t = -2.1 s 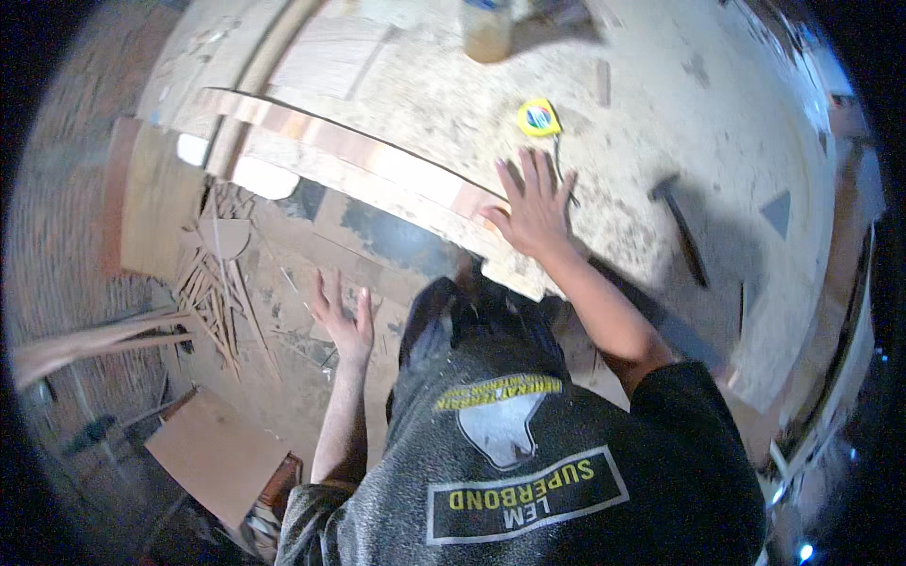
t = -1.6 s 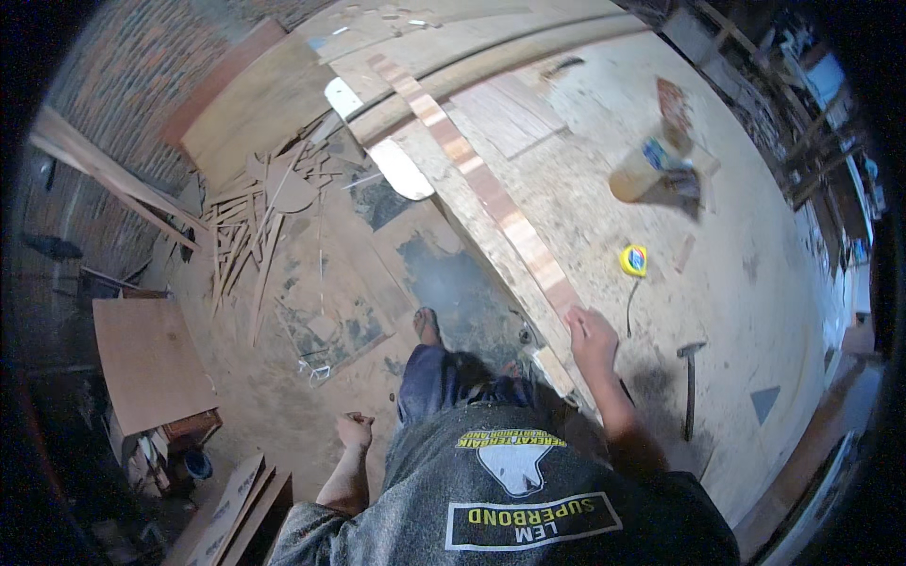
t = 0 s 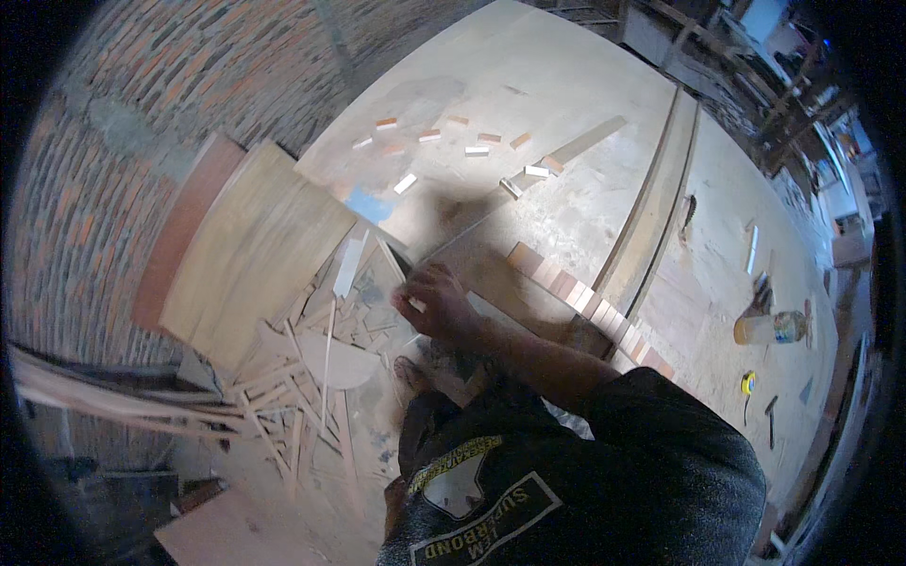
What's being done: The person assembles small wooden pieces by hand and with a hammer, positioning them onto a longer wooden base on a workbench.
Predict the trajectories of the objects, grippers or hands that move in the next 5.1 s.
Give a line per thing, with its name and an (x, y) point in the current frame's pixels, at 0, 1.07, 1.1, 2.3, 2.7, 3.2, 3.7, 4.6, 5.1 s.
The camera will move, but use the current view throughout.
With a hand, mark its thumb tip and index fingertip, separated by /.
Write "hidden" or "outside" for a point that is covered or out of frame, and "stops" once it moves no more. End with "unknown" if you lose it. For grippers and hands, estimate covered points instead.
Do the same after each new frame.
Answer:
small pale wooden block: (520, 141) (518, 138) (514, 134) (297, 265) (289, 291) (284, 295) hidden hidden (523, 346)
small reddish-brown wooden block: (385, 123) (385, 123) (385, 123) (385, 123) (387, 117) (390, 111) (453, 203) (529, 378) (545, 480)
small orange-brown wooden block: (394, 150) (394, 150) (394, 150) (395, 155) (362, 144) hidden hidden hidden hidden
small pale-topped wooden block: (429, 136) (429, 136) (429, 136) hidden (370, 142) (397, 108) (463, 200) (534, 392) (547, 499)
left hand: (409, 476)/(405, 473) (335, 377)/(329, 371) (338, 364)/(333, 358) (313, 274)/(328, 272) (301, 297)/(316, 296) (299, 301)/(309, 302) (365, 167)/(361, 158) (400, 153)/(396, 154) (520, 343)/(520, 333)
right hand: (403, 298)/(404, 291) (531, 156)/(524, 144) (523, 157)/(518, 146) (413, 166)/(408, 151) (374, 153)/(374, 140) (392, 122)/(402, 111) (455, 211)/(467, 207) (518, 385)/(537, 383) (531, 485)/(546, 486)

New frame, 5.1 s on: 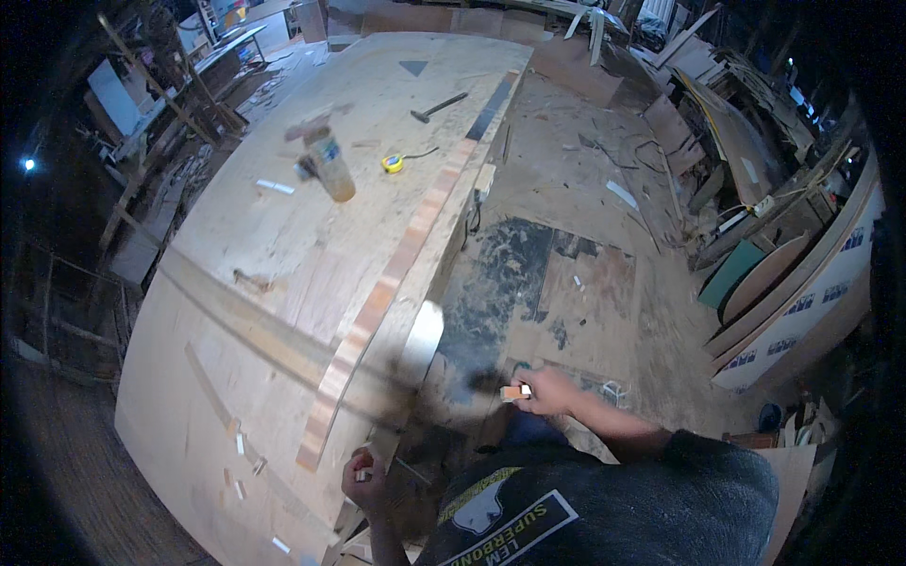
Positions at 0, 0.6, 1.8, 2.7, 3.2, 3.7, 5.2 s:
small pale wooden block: (364, 473) (494, 241) (453, 152) (456, 139) (457, 141) (460, 139) (470, 145)
small tan wooden block: hidden (477, 259) (464, 164) (463, 151) (464, 152) (466, 150) hidden
small reddish-brown wooden block: (510, 392) (588, 242) (452, 117) stops
small pale-topped wooden block: (525, 391) (600, 242) (453, 117) (467, 109) (476, 94) (473, 103) (472, 95)
left hand: (375, 457)/(367, 458) (493, 252)/(489, 249) (461, 156)/(457, 161) (462, 143)/(458, 148) (463, 145)/(458, 149) (465, 142)/(462, 148) (475, 163)/(450, 159)
right hand: (518, 403)/(517, 387) (592, 253)/(590, 242) (457, 126)/(452, 121) (471, 118)/(463, 113) (474, 94)/(465, 101) (474, 109)/(469, 106) (482, 150)/(462, 144)

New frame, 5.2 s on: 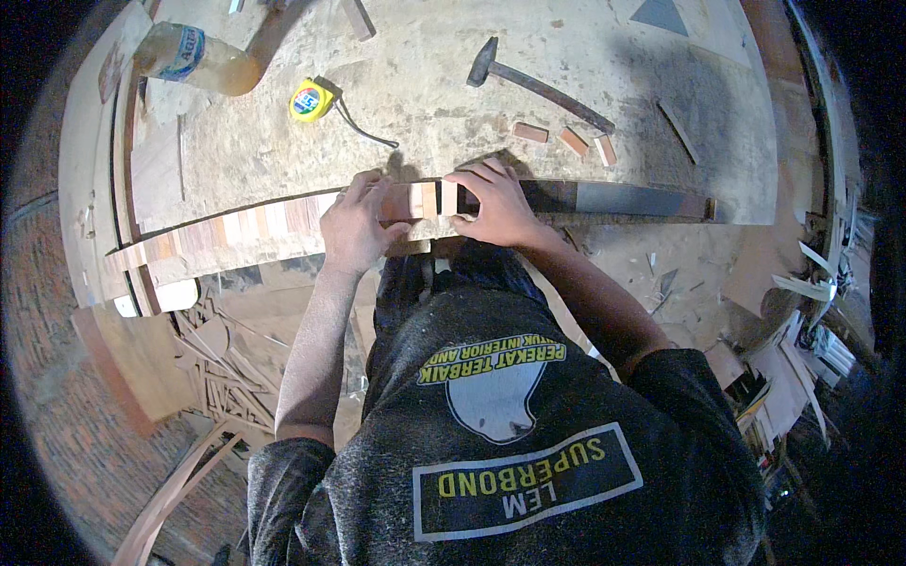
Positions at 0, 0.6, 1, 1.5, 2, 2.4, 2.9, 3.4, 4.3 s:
small tan wooden block: hidden hidden hidden hidden hidden (262, 249) (365, 235) (468, 224) (455, 193)
left hand: (404, 228)/(388, 182) (395, 223)/(391, 181) (396, 220)/(393, 180) (399, 218)/(394, 182) (402, 223)/(389, 174) (293, 222)/(265, 200) (330, 189)/(383, 186) (452, 211)/(466, 186) (428, 225)/(434, 168)
right hand: (458, 218)/(452, 177) (454, 218)/(445, 179) (449, 215)/(447, 180) (449, 215)/(446, 179) (440, 204)/(446, 139) (361, 189)/(371, 129) (390, 249)/(367, 197) (475, 248)/(456, 197) (460, 214)/(455, 177)

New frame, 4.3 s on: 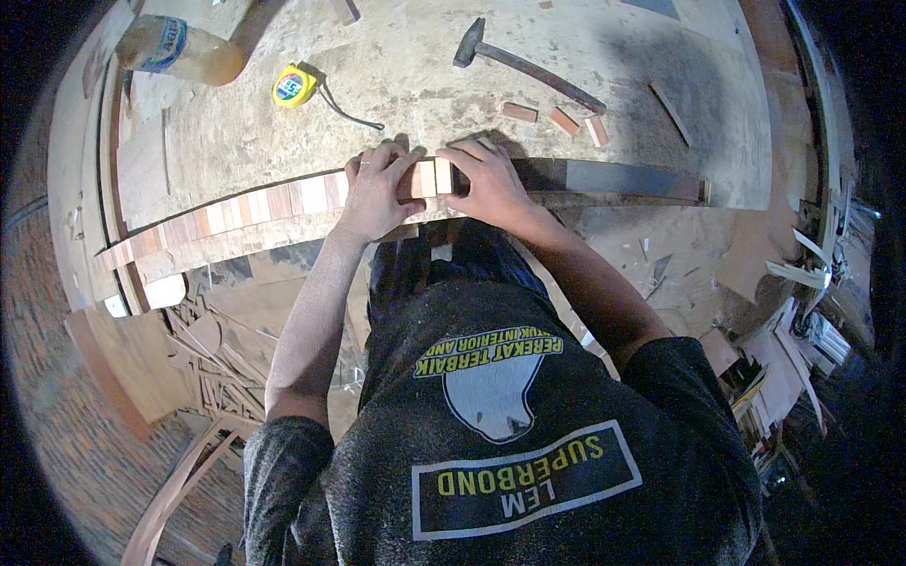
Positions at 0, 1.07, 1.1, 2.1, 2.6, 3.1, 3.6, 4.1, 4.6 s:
small reddish-brown wooden block: (520, 112) (520, 112) (520, 112) (520, 112) (520, 112) (520, 112) (520, 112) (513, 107) (476, 175)
left hand: (416, 209)/(421, 151) (416, 203)/(421, 162) (416, 203)/(421, 162) (418, 206)/(423, 164) (419, 206)/(423, 160) (422, 214)/(394, 135) (313, 218)/(279, 177) (409, 187)/(391, 152) (445, 161)/(454, 153)
right hand: (448, 197)/(443, 160) (449, 200)/(445, 162) (448, 200)/(445, 162) (446, 201)/(439, 164) (448, 202)/(440, 161) (435, 194)/(435, 133) (365, 175)/(368, 116) (517, 123)/(513, 98) (472, 199)/(483, 165)

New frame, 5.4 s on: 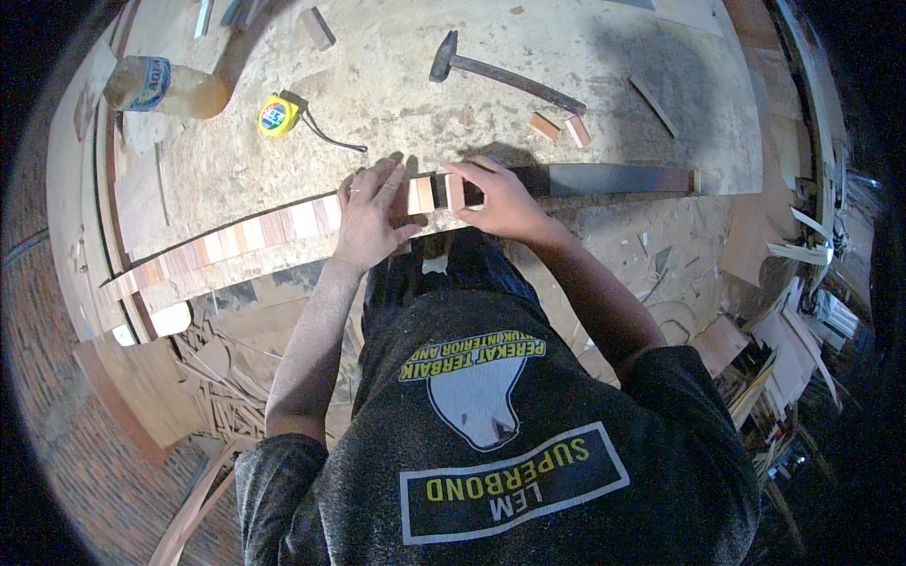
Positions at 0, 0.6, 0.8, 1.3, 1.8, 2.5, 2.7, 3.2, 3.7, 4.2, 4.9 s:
small orange-brown wooden block: (544, 126) (544, 126) (544, 126) (544, 126) (544, 126) (544, 126) (544, 126) (544, 126) (536, 122) (528, 183) (511, 153)
left hand: (414, 224)/(400, 166) (412, 220)/(410, 174) (411, 221)/(412, 174) (412, 221)/(409, 176) (413, 221)/(413, 174) (341, 233)/(283, 188) (280, 258)/(235, 226) (273, 267)/(227, 237) (407, 195)/(385, 162) (495, 170)/(497, 161) (454, 168)/(475, 151)
right hand: (460, 212)/(450, 166) (448, 213)/(438, 174) (449, 213)/(437, 174) (444, 213)/(431, 173) (444, 213)/(431, 173) (371, 187)/(375, 117) (363, 195)/(365, 136) (338, 200)/(337, 144) (537, 143)/(537, 116) (517, 203)/(525, 174) (506, 179)/(507, 125)

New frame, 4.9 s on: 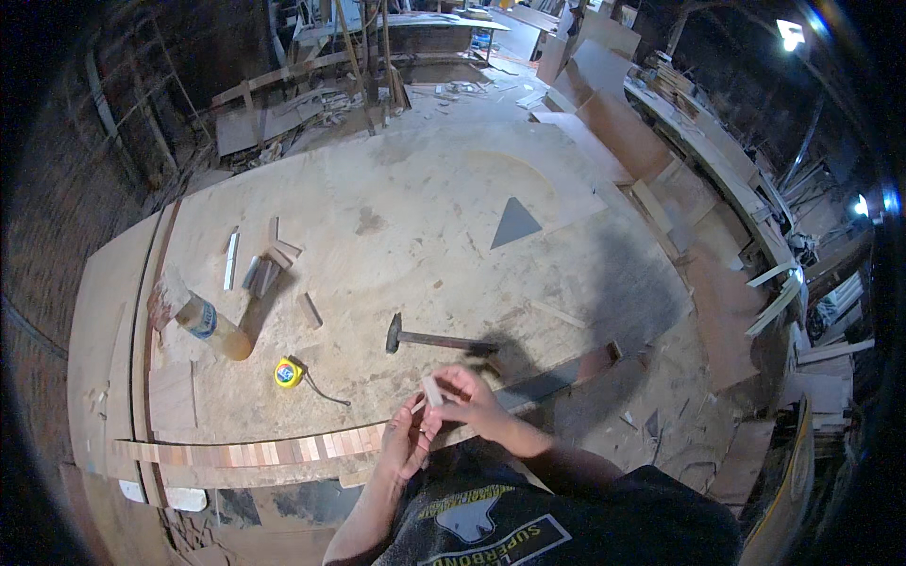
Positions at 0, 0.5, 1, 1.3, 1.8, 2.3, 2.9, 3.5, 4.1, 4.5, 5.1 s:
small orange-brown wooden block: (432, 392) (433, 410) (412, 428) (415, 428) (411, 427) (412, 428) (412, 427) (412, 427) (410, 426) hidden hidden
left hand: (402, 409)/(417, 396) (391, 442)/(373, 408) (405, 447)/(395, 415) (409, 447)/(401, 412) (403, 446)/(395, 415) (400, 449)/(394, 416) (397, 450)/(394, 411) (397, 449)/(397, 414) (405, 452)/(383, 401) (323, 470)/(279, 426) (333, 455)/(294, 417)
right hand: (432, 409)/(430, 374) (436, 426)/(431, 394) (420, 440)/(408, 414) (425, 439)/(411, 413) (420, 439)/(406, 411) (418, 439)/(406, 414) (423, 439)/(404, 411) (423, 438)/(405, 413) (413, 435)/(400, 396) (365, 444)/(354, 404) (357, 439)/(348, 407)

